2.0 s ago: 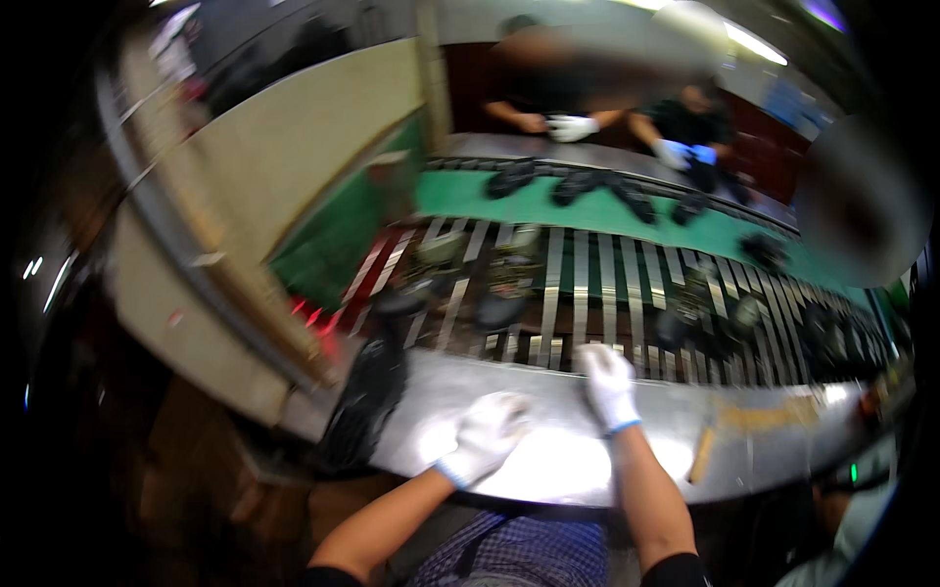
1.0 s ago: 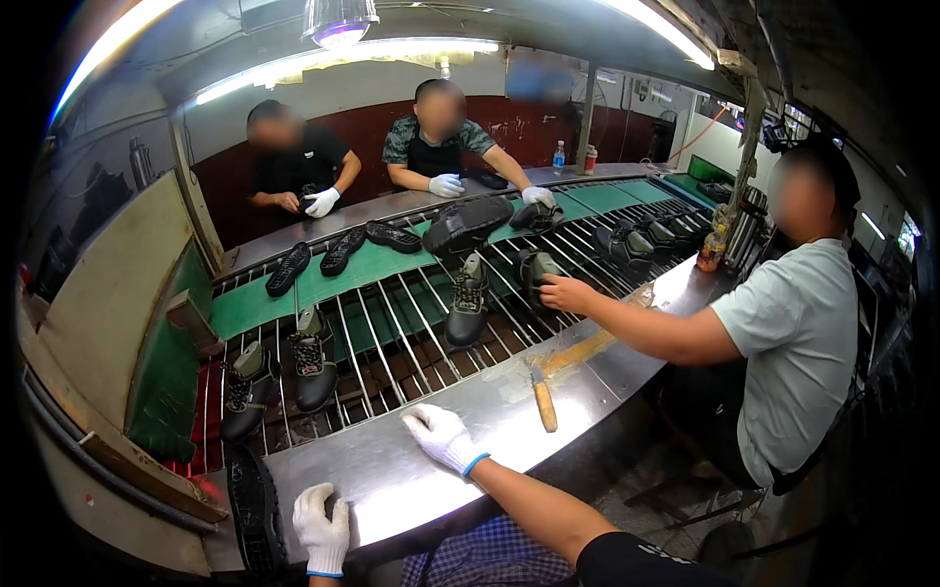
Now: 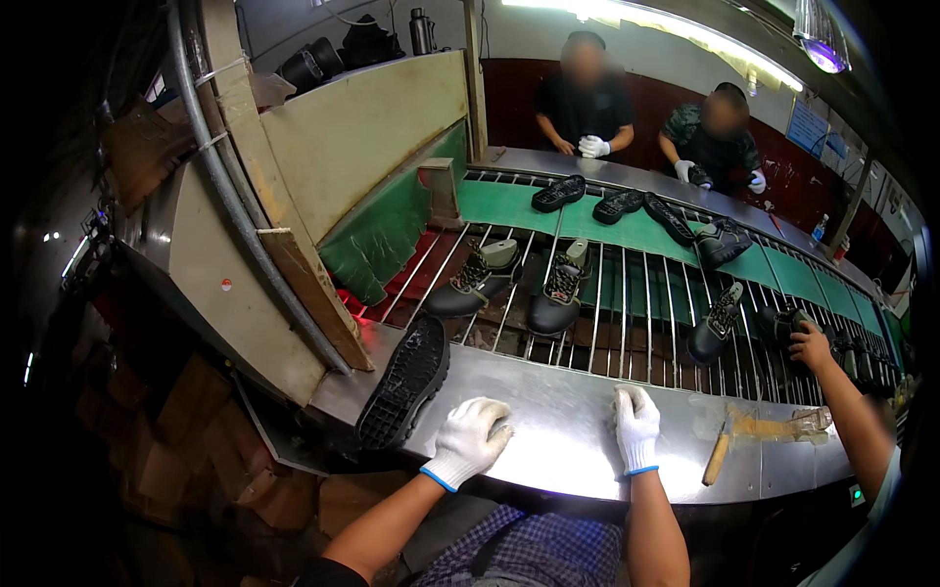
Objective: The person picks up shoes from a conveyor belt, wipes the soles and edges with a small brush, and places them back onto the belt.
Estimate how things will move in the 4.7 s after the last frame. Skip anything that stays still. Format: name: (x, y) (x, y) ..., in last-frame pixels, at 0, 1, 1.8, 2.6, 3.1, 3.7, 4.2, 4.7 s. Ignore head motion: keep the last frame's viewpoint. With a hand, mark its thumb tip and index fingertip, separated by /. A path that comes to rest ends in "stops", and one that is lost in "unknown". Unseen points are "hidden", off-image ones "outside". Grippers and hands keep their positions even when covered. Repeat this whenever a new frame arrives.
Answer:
black lace-up shoe with white underside: hidden hidden hidden (374, 267) (382, 262) (400, 246) (544, 408) (596, 425)
left hand: (509, 429)/(504, 413) (500, 428)/(496, 411) (503, 428)/(498, 411) (367, 228)/(346, 233) (376, 236)/(330, 271) (380, 233)/(384, 235) (498, 403)/(493, 339) (396, 431)/(363, 380)
right hand: (621, 392)/(617, 389) (611, 391)/(607, 387) (614, 379)/(610, 378) (616, 366)/(610, 364) (617, 374)/(613, 374) (616, 361)/(611, 359) (590, 388)/(544, 374) (617, 424)/(583, 412)

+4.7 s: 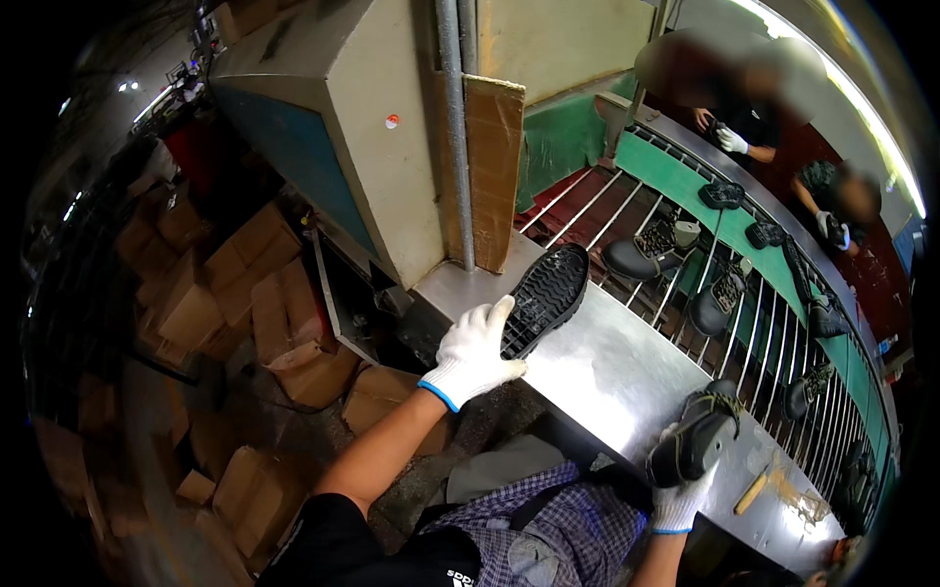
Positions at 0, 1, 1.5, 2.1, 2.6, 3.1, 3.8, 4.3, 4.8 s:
black rubber shoe sole: (536, 305) (591, 340) (588, 336) (572, 331) (575, 330) (573, 333) (573, 348) (582, 325) (570, 319)
black lace-up shoe with white underside: (696, 434) (674, 423) (725, 407) (722, 389) (726, 385) (733, 324) (606, 209) (596, 212) (596, 212)
left hand: (522, 368)/(503, 299) (562, 399)/(557, 341) (557, 404)/(561, 366) (553, 396)/(560, 360) (552, 393)/(559, 359) (550, 396)/(557, 361) (556, 403)/(564, 368) (552, 397)/(561, 363) (542, 384)/(549, 348)
right hand: (722, 443)/(697, 418) (692, 447)/(674, 420) (738, 424)/(715, 398) (736, 411)/(716, 391) (734, 403)/(721, 383) (738, 349)/(730, 329) (614, 229)/(581, 239) (705, 386)/(707, 374) (694, 386)/(697, 374)

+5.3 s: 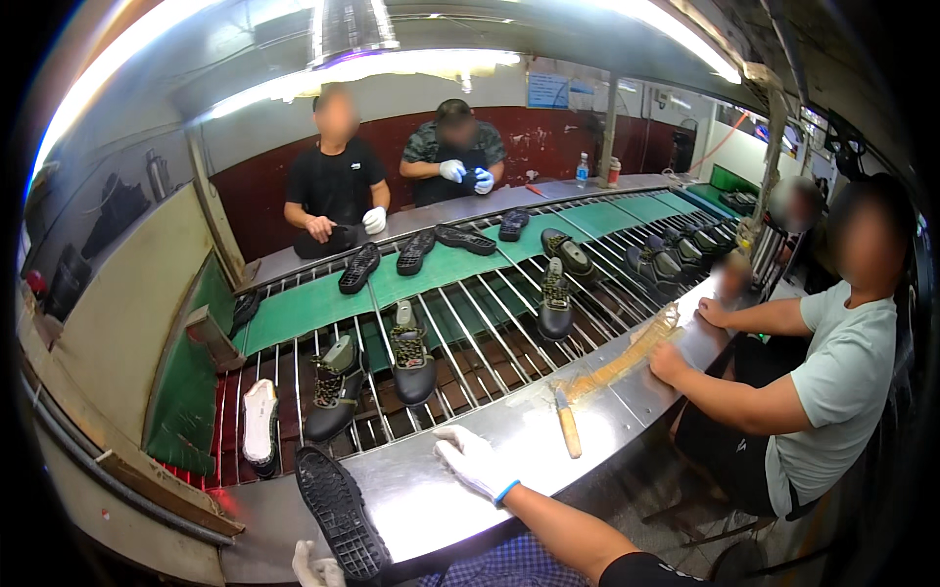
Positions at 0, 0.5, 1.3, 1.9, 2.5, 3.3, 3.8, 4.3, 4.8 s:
black rubber shoe sole: (341, 512) (343, 513) (373, 506) (395, 500) (392, 499) (390, 497) (387, 500) (381, 503) (361, 510)
left hand: (339, 561)/(305, 543) (325, 532)/(308, 517) (386, 542)/(355, 514) (390, 508)/(395, 502) (387, 506)/(394, 500) (386, 507)/(392, 499) (382, 513)/(387, 500) (378, 521)/(384, 501) (342, 522)/(361, 497)
right hand: (439, 444)/(435, 434) (432, 432)/(429, 425) (414, 432)/(415, 420) (380, 459)/(381, 448) (385, 455)/(384, 445) (386, 451)/(385, 442) (382, 453)/(380, 446) (380, 453)/(380, 446) (368, 457)/(368, 449)

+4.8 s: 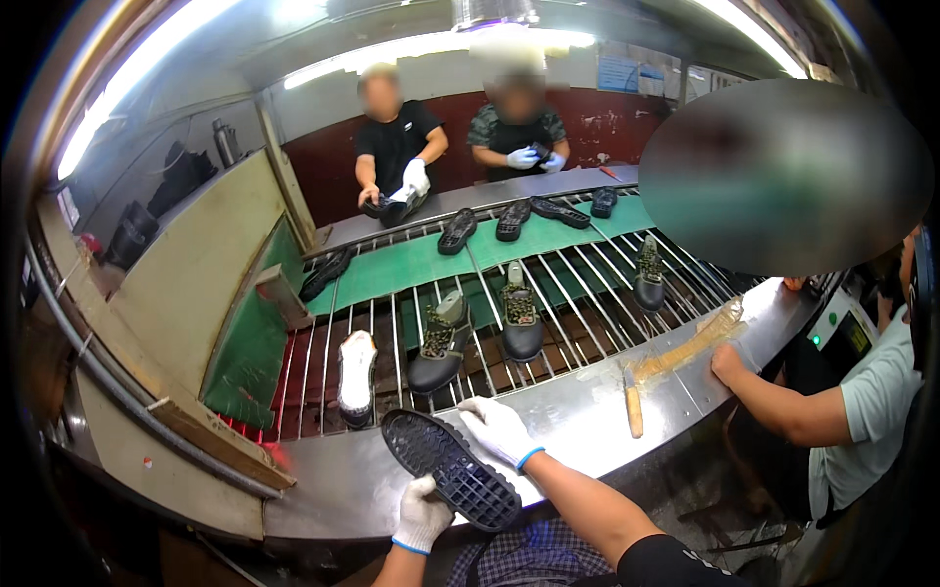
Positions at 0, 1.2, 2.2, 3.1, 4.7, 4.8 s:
black rubber shoe sole: (449, 468) (415, 469) (345, 422) (339, 429) (385, 468) (399, 465)
left hand: (430, 481)/(449, 456) (397, 466)/(416, 454) (315, 417)/(339, 394) (304, 424)/(329, 403) (364, 468)/(350, 450) (399, 482)/(359, 462)
right hand: (465, 414)/(463, 407) (468, 415)/(467, 406) (421, 258)/(381, 280) (403, 258)/(438, 267) (408, 474)/(400, 468) (420, 469)/(413, 467)

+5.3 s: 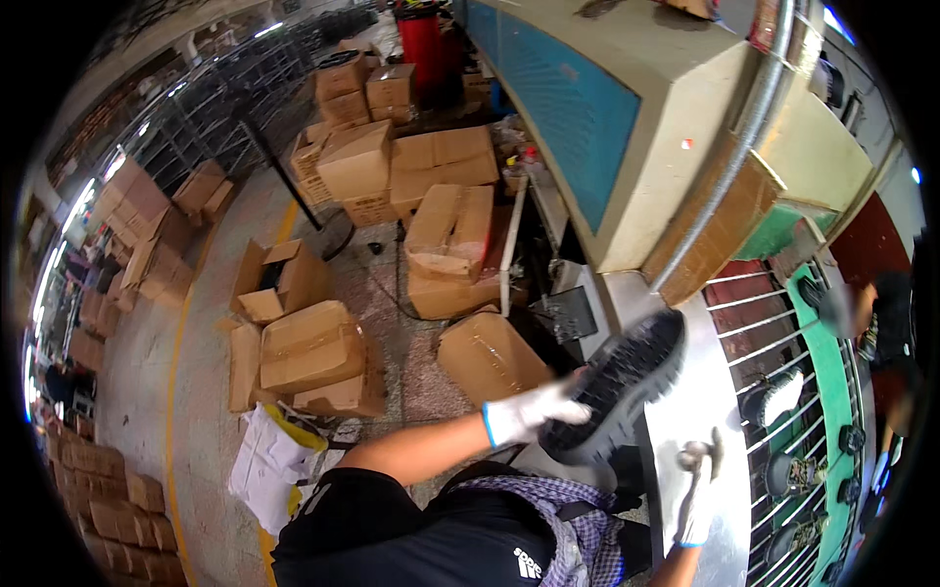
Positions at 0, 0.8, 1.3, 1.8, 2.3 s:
black rubber shoe sole: (614, 384) (306, 347) hidden hidden hidden
left hand: (581, 416)/(599, 390) (293, 358)/(292, 370) (524, 392)/(526, 361) (685, 455)/(711, 427) (695, 454)/(714, 433)
right hand: (703, 456)/(715, 432) (721, 437)/(737, 428) (708, 450)/(723, 445) (704, 545)/(715, 541) (702, 550)/(711, 547)

